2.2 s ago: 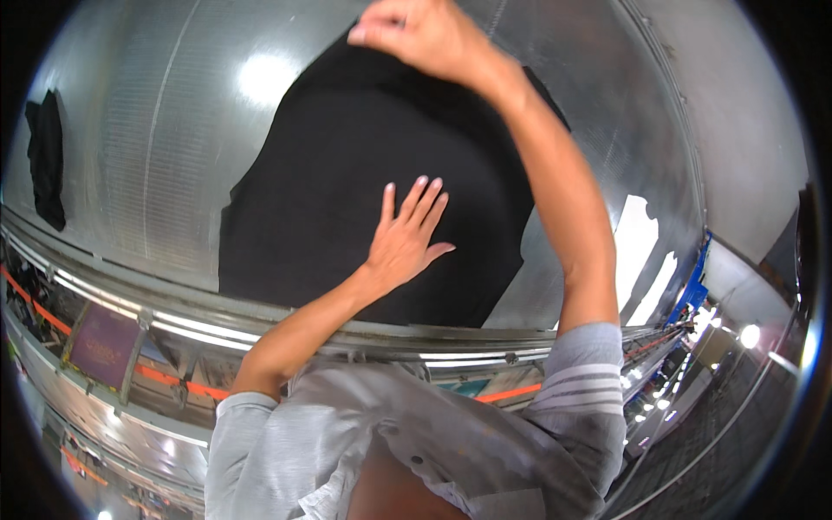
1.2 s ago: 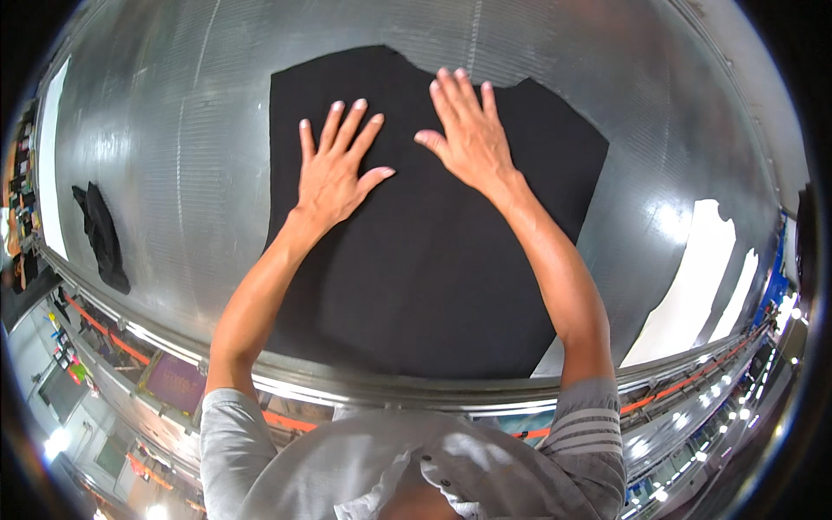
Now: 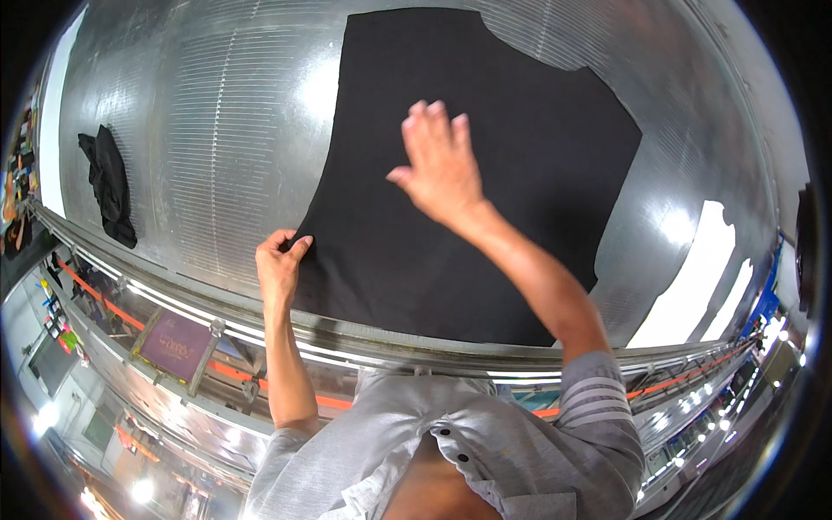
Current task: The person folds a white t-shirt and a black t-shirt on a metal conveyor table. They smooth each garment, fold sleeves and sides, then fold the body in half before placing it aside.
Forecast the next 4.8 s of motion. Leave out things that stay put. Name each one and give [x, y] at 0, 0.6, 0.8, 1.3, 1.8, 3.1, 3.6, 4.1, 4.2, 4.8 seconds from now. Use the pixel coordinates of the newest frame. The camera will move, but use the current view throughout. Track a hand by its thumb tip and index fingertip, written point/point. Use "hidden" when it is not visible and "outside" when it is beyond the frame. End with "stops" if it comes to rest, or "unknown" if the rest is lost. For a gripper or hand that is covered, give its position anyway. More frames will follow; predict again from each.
left hand: [308, 237]/[299, 232] [310, 264]/[293, 243] [313, 290]/[295, 265] [300, 253]/[295, 242] [412, 305]/[420, 259] [504, 259]/[508, 207] [476, 229]/[466, 178] unknown
right hand: [394, 172]/[411, 120] [357, 224]/[359, 178] [332, 241]/[320, 199] [334, 332]/[323, 298] [467, 190]/[490, 151] [530, 272]/[554, 251] [520, 268]/[545, 248] [443, 313]/[462, 276] [450, 310]/[471, 275] [516, 286]/[548, 266]

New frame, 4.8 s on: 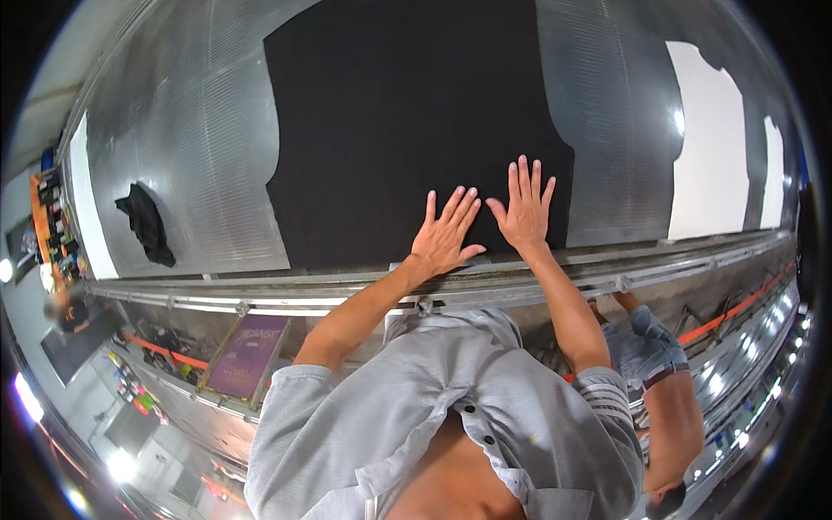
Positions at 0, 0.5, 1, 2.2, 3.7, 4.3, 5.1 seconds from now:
black t-shirt panel: [146, 224] [146, 224] [146, 224] [146, 224] [146, 224] [176, 298] [161, 228]
left hand: [482, 248]/[472, 200] [448, 126]/[428, 87] [472, 17]/outside [391, 51]/[357, 27] [222, 311]/[225, 299] [150, 271]/[155, 255] [142, 260]/[146, 250]
right hand: [497, 196]/[520, 163] [448, 133]/[457, 93] [457, 61]/[483, 25] [429, 49]/[456, 16] [216, 224]/[220, 217] [168, 305]/[173, 302] [167, 269]/[180, 257]

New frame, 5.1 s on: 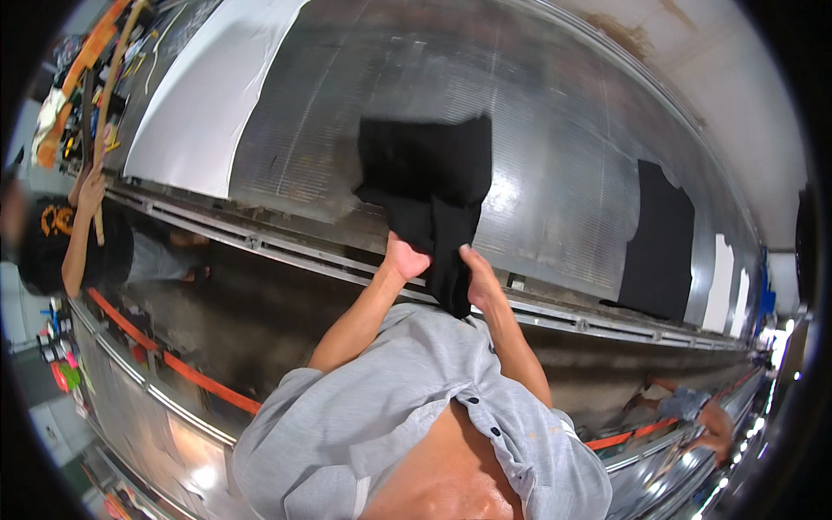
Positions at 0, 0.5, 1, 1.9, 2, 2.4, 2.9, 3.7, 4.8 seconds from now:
black t-shirt panel: [432, 188] [430, 199] [450, 146] [460, 192] [456, 191] [463, 166] [420, 239] [530, 142] [454, 201]
left hand: [403, 204]/[436, 198] [414, 239]/[427, 230] [303, 97]/[328, 85] [355, 220]/[348, 213] [345, 216]/[337, 210] [412, 164]/[427, 169] [358, 214]/[396, 220] [303, 27]/[316, 26] [352, 197]/[350, 187]
right hand: [470, 245]/[463, 241] [459, 237]/[465, 228] [590, 165]/[572, 157] [514, 250]/[522, 260] [522, 250]/[525, 259] [512, 235]/[510, 218] [566, 285]/[566, 274] [650, 273]/[661, 263] [566, 228]/[562, 230]

